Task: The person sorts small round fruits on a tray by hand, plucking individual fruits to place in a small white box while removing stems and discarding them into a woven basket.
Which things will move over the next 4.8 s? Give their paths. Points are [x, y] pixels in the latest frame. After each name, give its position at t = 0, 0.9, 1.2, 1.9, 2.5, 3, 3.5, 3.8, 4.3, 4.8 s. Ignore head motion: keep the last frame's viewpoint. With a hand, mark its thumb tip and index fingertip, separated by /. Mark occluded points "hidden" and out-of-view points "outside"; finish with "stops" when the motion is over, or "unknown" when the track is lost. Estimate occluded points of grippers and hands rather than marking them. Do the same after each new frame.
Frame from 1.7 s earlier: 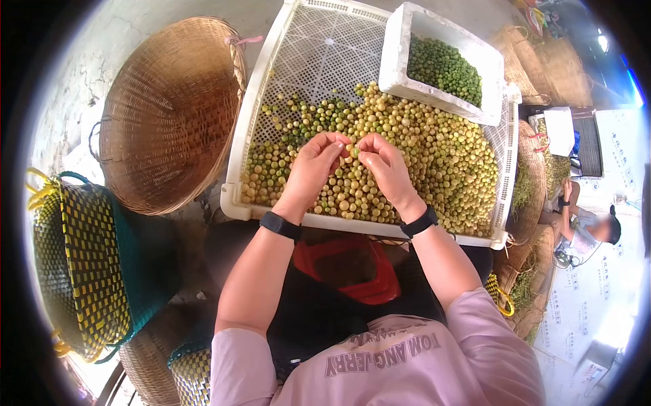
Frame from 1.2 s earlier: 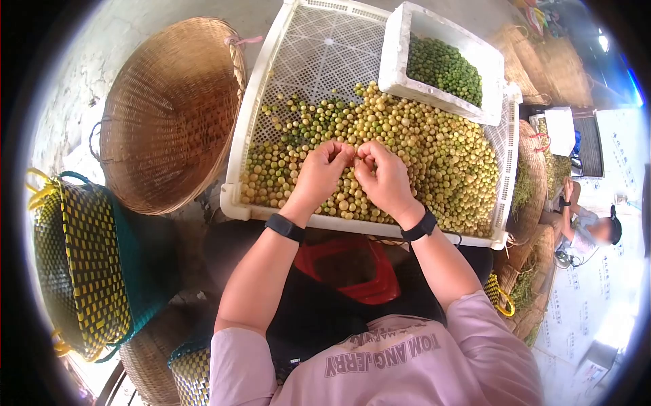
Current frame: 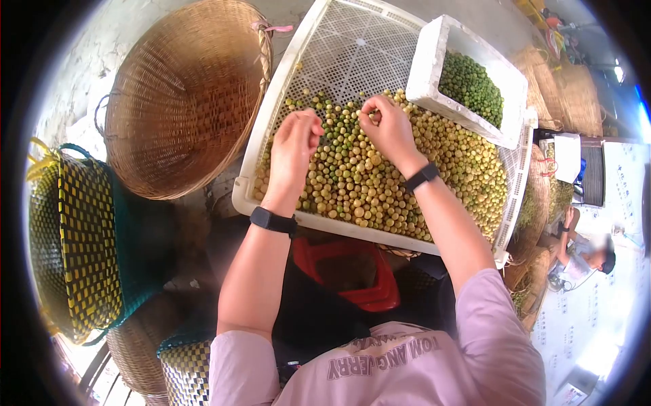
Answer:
small yellow-green fruit: hidden [355, 113] [355, 143] hidden hidden hidden hidden hidden hidden hidden
small green fruit: hidden hidden hidden hidden hidden hidden hidden [366, 111] [360, 142] [451, 86]
left hand: [310, 114]/[318, 121] [328, 121]/[332, 125] [350, 133]/[356, 140] [300, 116]/[309, 119] [279, 112]/[286, 122] [286, 110]/[291, 122] [292, 110]/[298, 120] [305, 111]/[316, 116] [356, 140]/[358, 146] [324, 123]/[329, 133]
right hand: [364, 114]/[368, 113] [357, 112]/[362, 114] [361, 148]/[365, 145] [404, 128]/[404, 127] [378, 106]/[381, 107] [368, 94]/[371, 92] [410, 90]/[413, 88] [368, 112]/[373, 111] [366, 147]/[363, 139] [449, 90]/[457, 86]

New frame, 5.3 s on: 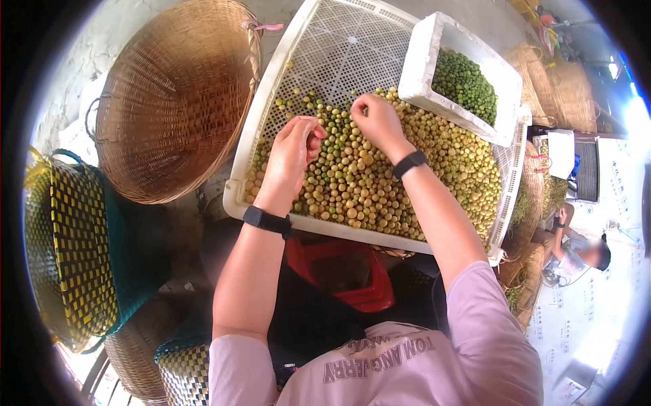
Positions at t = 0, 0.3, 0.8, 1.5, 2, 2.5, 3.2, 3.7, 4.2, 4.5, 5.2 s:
small yellow-green fruit: [356, 112] [354, 125] [350, 149] [360, 156] hidden hidden hidden hidden hidden hidden hidden
left hand: [313, 118]/[317, 128] [336, 129]/[344, 135] [347, 139]/[353, 145] [358, 153]/[358, 147] [292, 110]/[299, 102] [283, 115]/[296, 104] [282, 116]/[289, 108] [288, 110]/[298, 103] [281, 109]/[291, 104] [280, 109]/[290, 104] [344, 133]/[344, 139]
right hand: [353, 109]/[355, 110] [358, 121]/[356, 125] [355, 156]/[355, 143] [362, 159]/[366, 160] [388, 128]/[390, 127] [356, 110]/[362, 108] [412, 75]/[412, 76] [352, 105]/[352, 106] [343, 115]/[341, 111] [332, 113]/[334, 109] [362, 140]/[356, 133]

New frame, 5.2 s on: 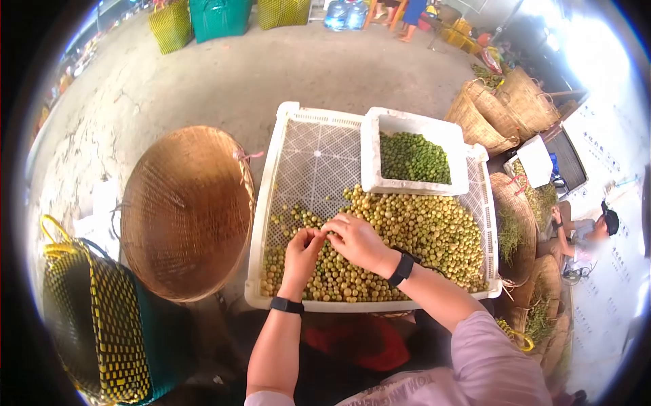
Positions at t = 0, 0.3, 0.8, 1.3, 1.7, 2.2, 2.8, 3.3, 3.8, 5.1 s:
small yellow-green fruit: hidden hidden hidden [307, 218] [312, 232] hidden hidden hidden hidden hidden
small yellow-green fruit: hidden hidden hidden hidden hidden hidden [302, 219] [311, 230] [312, 232] hidden
left hand: [321, 233]/[322, 237] [319, 235]/[322, 239] [259, 226]/[266, 230] [283, 226]/[292, 230] [306, 228]/[312, 232] [279, 229]/[284, 231] [270, 224]/[278, 227] [307, 230]/[310, 233] [309, 232]/[315, 233] [273, 223]/[280, 225]
right hand: [332, 235]/[327, 232] [339, 237]/[336, 233] [330, 205]/[329, 203] [310, 216]/[311, 215] [319, 234]/[320, 231] [360, 210]/[363, 207] [302, 215]/[304, 214] [315, 232]/[315, 226] [315, 232]/[318, 228] [362, 229]/[360, 218]

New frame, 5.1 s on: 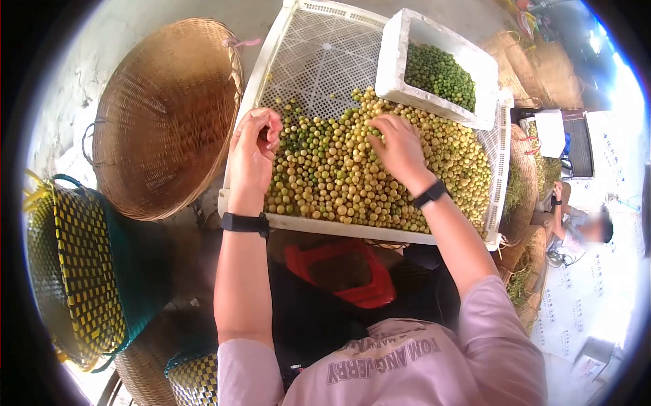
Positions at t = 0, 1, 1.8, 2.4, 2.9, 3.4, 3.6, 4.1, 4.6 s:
small green fruit: hidden hidden hidden [352, 137] [347, 145] [423, 94] [441, 81] hidden hidden
left hand: [259, 112]/[270, 116] [272, 112]/[281, 112] [264, 116]/[274, 118] [300, 128]/[312, 135] [341, 144]/[344, 149] [323, 140]/[331, 141] [294, 126]/[302, 130] [287, 119]/[295, 118] [276, 119]/[280, 128]
right hand: [372, 137]/[371, 124] [343, 158]/[341, 140] [368, 147]/[368, 146] [352, 142]/[355, 142] [357, 152]/[357, 138] [416, 97]/[419, 94] [441, 84]/[444, 85] [359, 138]/[356, 134] [356, 157]/[359, 161]

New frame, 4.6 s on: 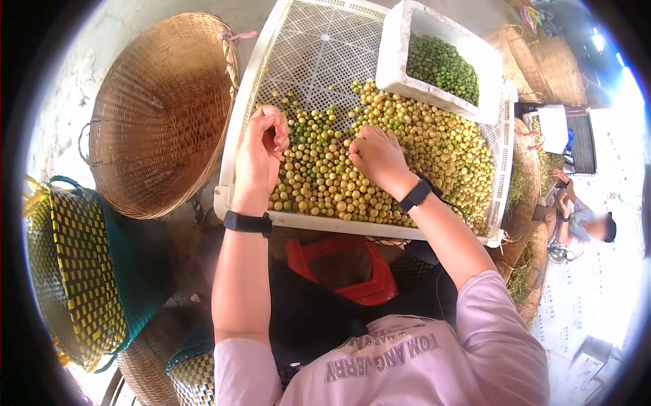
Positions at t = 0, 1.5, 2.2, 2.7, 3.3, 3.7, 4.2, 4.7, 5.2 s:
small yellow-green fruit: hidden [352, 117] [365, 109] hidden hidden hidden hidden hidden hidden
left hand: [270, 114]/[274, 123] [306, 126]/[310, 134] [313, 125]/[318, 134] [269, 116]/[278, 124] [265, 113]/[274, 121] [254, 115]/[263, 124] [254, 115]/[263, 123] [323, 135]/[333, 144] [321, 135]/[327, 140]
right hand: [356, 151]/[359, 156] [361, 115]/[353, 118] [382, 115]/[368, 112] [368, 115]/[363, 116] [353, 111]/[357, 115] [336, 175]/[334, 172] [337, 132]/[338, 130] [340, 131]/[342, 132] [331, 136]/[336, 132]

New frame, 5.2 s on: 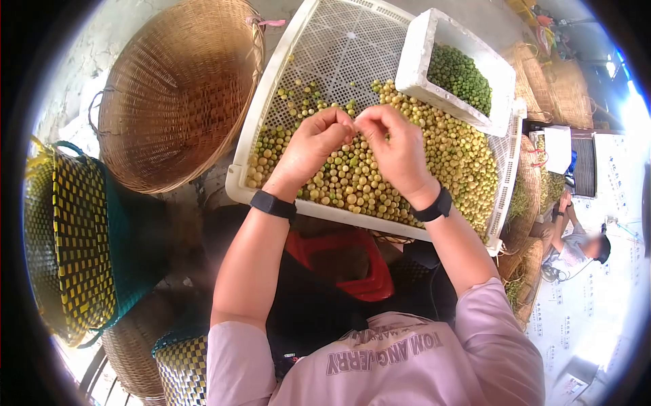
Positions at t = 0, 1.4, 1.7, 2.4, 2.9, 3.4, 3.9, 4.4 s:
small green fruit: hidden [349, 145] [350, 133] [357, 129] [355, 128] [464, 75] hidden hidden
left hand: [348, 123]/[353, 129] [291, 97]/[295, 109] [329, 114]/[330, 132] [347, 125]/[349, 136] [348, 126]/[352, 133] [308, 106]/[314, 110] [280, 92]/[291, 103] [310, 103]/[318, 116]
right hand: [357, 125]/[363, 122] [351, 146]/[355, 148] [353, 136]/[356, 136] [357, 137]/[360, 132] [357, 135]/[360, 130] [459, 73]/[461, 77] [352, 152]/[354, 153] [368, 124]/[372, 120]

